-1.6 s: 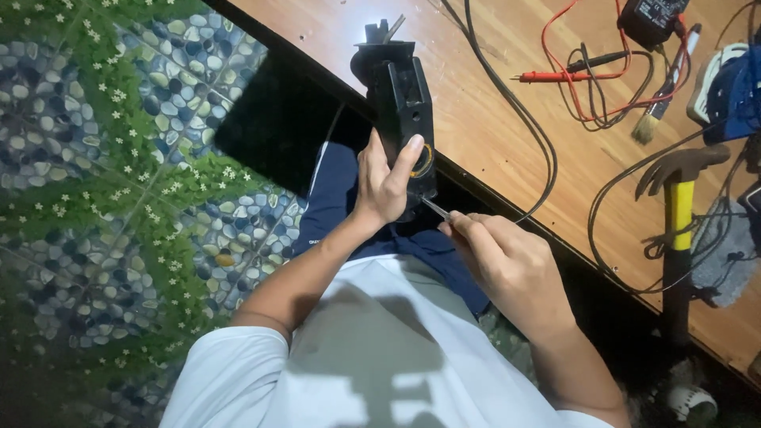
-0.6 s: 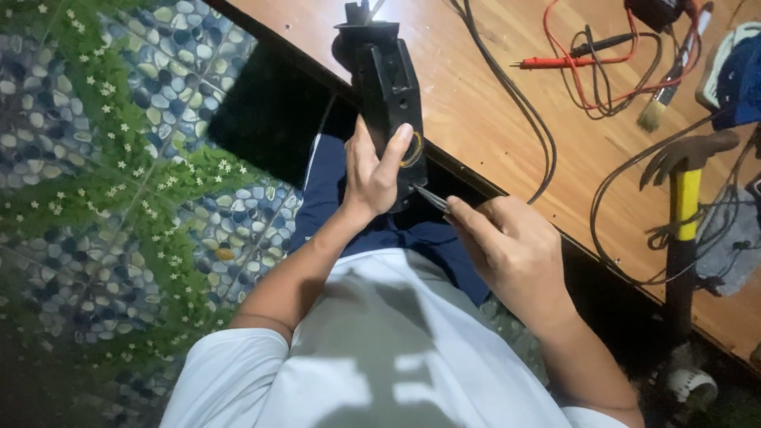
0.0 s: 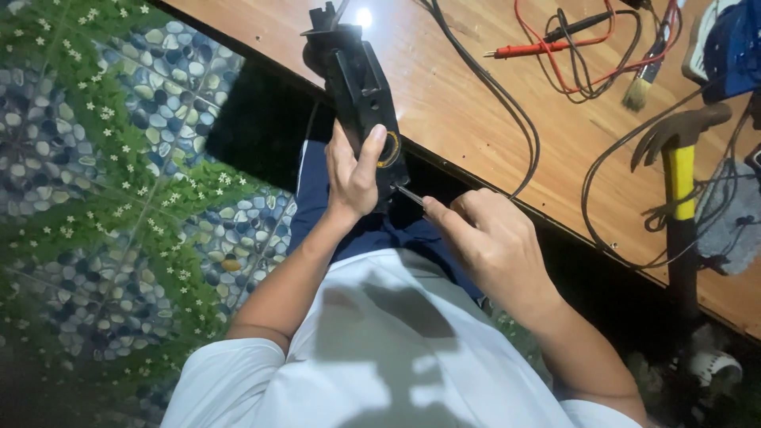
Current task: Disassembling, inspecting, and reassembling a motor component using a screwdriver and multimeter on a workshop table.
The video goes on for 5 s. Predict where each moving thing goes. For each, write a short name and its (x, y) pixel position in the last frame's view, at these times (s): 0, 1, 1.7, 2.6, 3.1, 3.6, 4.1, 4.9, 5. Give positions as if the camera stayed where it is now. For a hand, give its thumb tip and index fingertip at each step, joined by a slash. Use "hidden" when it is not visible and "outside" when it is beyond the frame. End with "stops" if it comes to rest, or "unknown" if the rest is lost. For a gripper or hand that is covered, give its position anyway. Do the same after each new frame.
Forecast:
right hand: (445, 202)/(423, 198) (433, 212)/(416, 203) (427, 207)/(434, 209) (425, 206)/(431, 208) (417, 203)/(427, 204) (424, 206)/(437, 217) (442, 208)/(439, 213) (435, 213)/(434, 212) (427, 214)/(429, 217)

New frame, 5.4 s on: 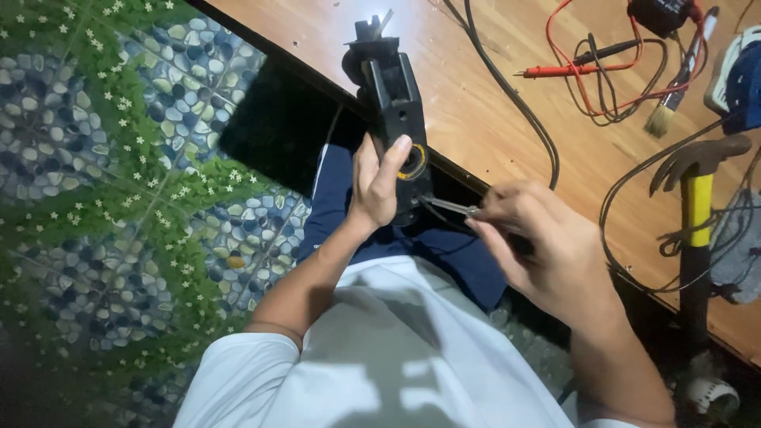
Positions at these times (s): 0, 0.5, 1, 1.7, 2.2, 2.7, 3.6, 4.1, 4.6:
black motor housing: (379, 109) (376, 105) (371, 106) (379, 106) (382, 114) (399, 122) (392, 127) stops
black cover with yellow ring: (405, 132) (400, 127) (399, 129) (412, 129) (420, 126) (462, 139) (558, 61) (550, 81) (534, 102)
clear-handled screwdriver: (470, 213) (499, 229) (487, 225) (455, 202) (472, 203) (480, 215) (597, 120) (595, 133) (598, 153)
left hand: (401, 143)/(409, 145) (389, 132)/(406, 153) (353, 129)/(396, 125) (374, 127)/(405, 110) (378, 123)/(417, 108) (376, 127)/(420, 118) (364, 128)/(405, 146) (361, 135)/(394, 119) (360, 130)/(402, 146)
right hand: (481, 227)/(491, 217) (488, 242)/(528, 227) (491, 210)/(492, 206) (397, 207)/(441, 175) (434, 209)/(444, 178) (447, 213)/(455, 197) (573, 97)/(564, 91) (533, 134)/(582, 109) (575, 145)/(584, 131)

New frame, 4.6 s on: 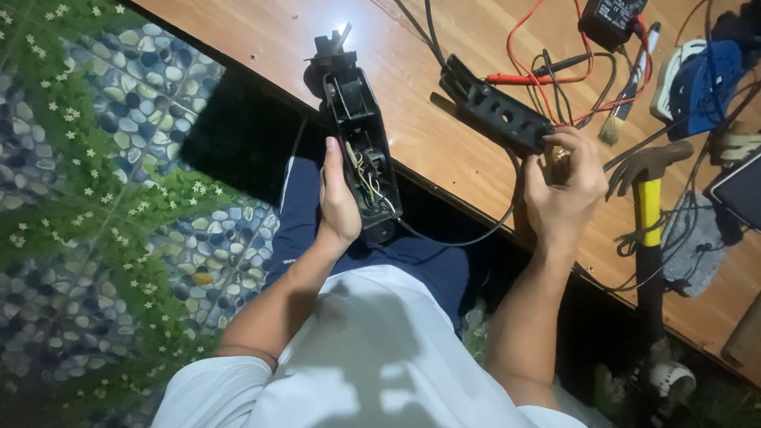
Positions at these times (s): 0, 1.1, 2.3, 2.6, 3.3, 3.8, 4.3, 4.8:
black cover with yellow ring: (497, 111) (560, 67) (545, 75) (518, 88) (544, 91) (534, 105) (504, 117) (512, 116)
clear-handled screwdriver: (558, 158) (602, 141) (589, 147) (565, 152) (590, 168) (594, 175) (561, 175) (629, 173)
left hand: (328, 144)/(371, 158) (327, 147)/(369, 159) (326, 146)/(369, 160) (324, 147)/(367, 161) (328, 147)/(369, 158) (324, 148)/(367, 158) (325, 156)/(358, 139) (324, 153)/(366, 152)
right hand: (537, 150)/(544, 138) (585, 124)/(592, 113) (571, 126)/(573, 114) (546, 133)/(551, 123) (575, 146)/(580, 131) (580, 149)/(567, 150) (520, 169)/(542, 144) (623, 152)/(631, 145)

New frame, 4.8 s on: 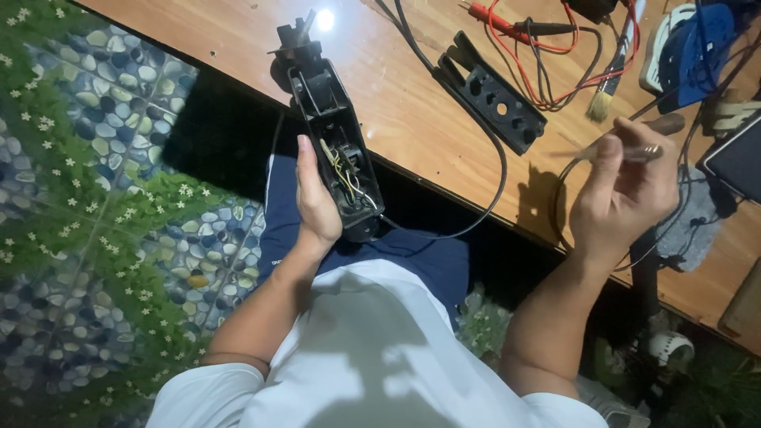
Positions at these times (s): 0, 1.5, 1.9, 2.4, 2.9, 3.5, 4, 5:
black motor housing: (332, 132) (331, 131) (329, 130) (332, 129) (339, 132) (327, 89) (322, 90) (317, 94)
black cover with yellow ring: (493, 99) (493, 99) (510, 80) (582, 72) (582, 118) (360, 170) (362, 167) (354, 166)
clear-handled screwdriver: (618, 153) (667, 165) (554, 147) (650, 148) (565, 216) (432, 225) (424, 228) (403, 224)
left hand: (301, 148)/(346, 144) (299, 147)/(344, 140) (299, 149)/(342, 141) (301, 145)/(345, 139) (307, 146)/(352, 149) (327, 172)/(358, 166) (313, 161)/(359, 154) (358, 170)/(364, 166)
right hand: (611, 132)/(620, 124) (665, 140)/(648, 132) (532, 134)/(540, 122) (632, 120)/(628, 125) (621, 170)/(590, 171) (411, 209)/(407, 207) (402, 207)/(401, 211) (353, 227)/(393, 195)

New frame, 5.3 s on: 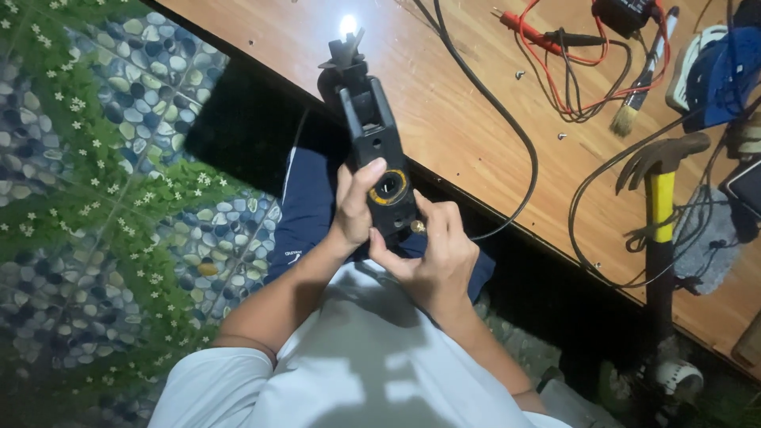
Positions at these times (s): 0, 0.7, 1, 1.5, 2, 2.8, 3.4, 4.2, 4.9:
clear-handled screwdriver: (417, 227) (416, 231) (420, 228) (531, 144) (424, 226) (423, 223) (489, 199) (543, 94) (438, 240)
left hand: (383, 163)/(385, 169) (388, 154)/(400, 180) (397, 152)/(396, 169) (398, 155)/(400, 160) (371, 143)/(399, 164) (414, 158)/(405, 170) (379, 137)/(386, 156) (386, 142)/(394, 144) (395, 140)/(395, 140)
right hand: (372, 226)/(414, 195) (377, 227)/(418, 197) (381, 232)/(418, 190) (486, 149)/(511, 120) (385, 226)/(421, 188) (382, 221)/(426, 185) (442, 198)/(473, 179) (534, 98)/(528, 69) (406, 208)/(405, 211)

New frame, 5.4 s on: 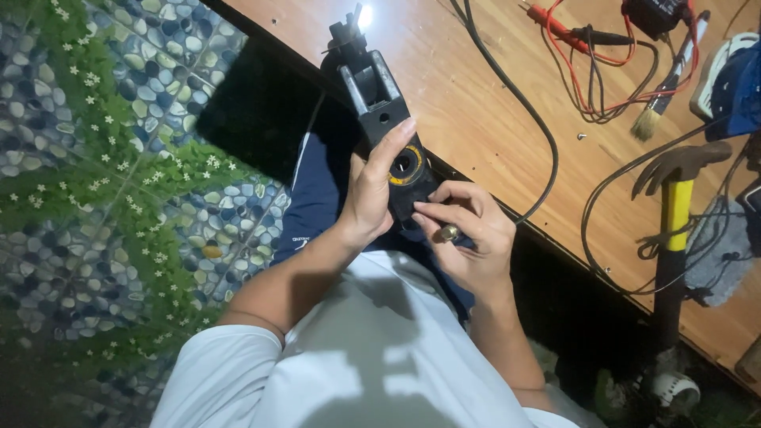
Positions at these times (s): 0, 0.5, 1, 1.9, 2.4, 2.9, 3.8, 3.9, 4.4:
black motor housing: (359, 81) (356, 75) (358, 77) (362, 82) (364, 83) (367, 89) (372, 101) (374, 105) (377, 108)
clear-handled screwdriver: (452, 234) (572, 249) (482, 251) (447, 223) (438, 222) (435, 217) (443, 223) (447, 224) (455, 221)
small silver screw: (547, 66) (547, 66) (547, 66) (416, 200) (418, 200) hidden hidden hidden hidden
left hand: (410, 129)/(410, 132) (401, 128)/(408, 124) (404, 124)/(407, 124) (414, 131)/(410, 124) (417, 131)/(413, 127) (407, 137)/(426, 132) (426, 143)/(420, 137) (432, 144)/(421, 136) (432, 140)/(413, 138)
right hand: (421, 211)/(420, 205) (559, 244)/(550, 208) (465, 245)/(490, 234) (441, 219)/(459, 216) (451, 228)/(461, 230) (449, 235)/(460, 218) (458, 235)/(456, 224) (455, 235)/(457, 227) (455, 233)/(465, 224)

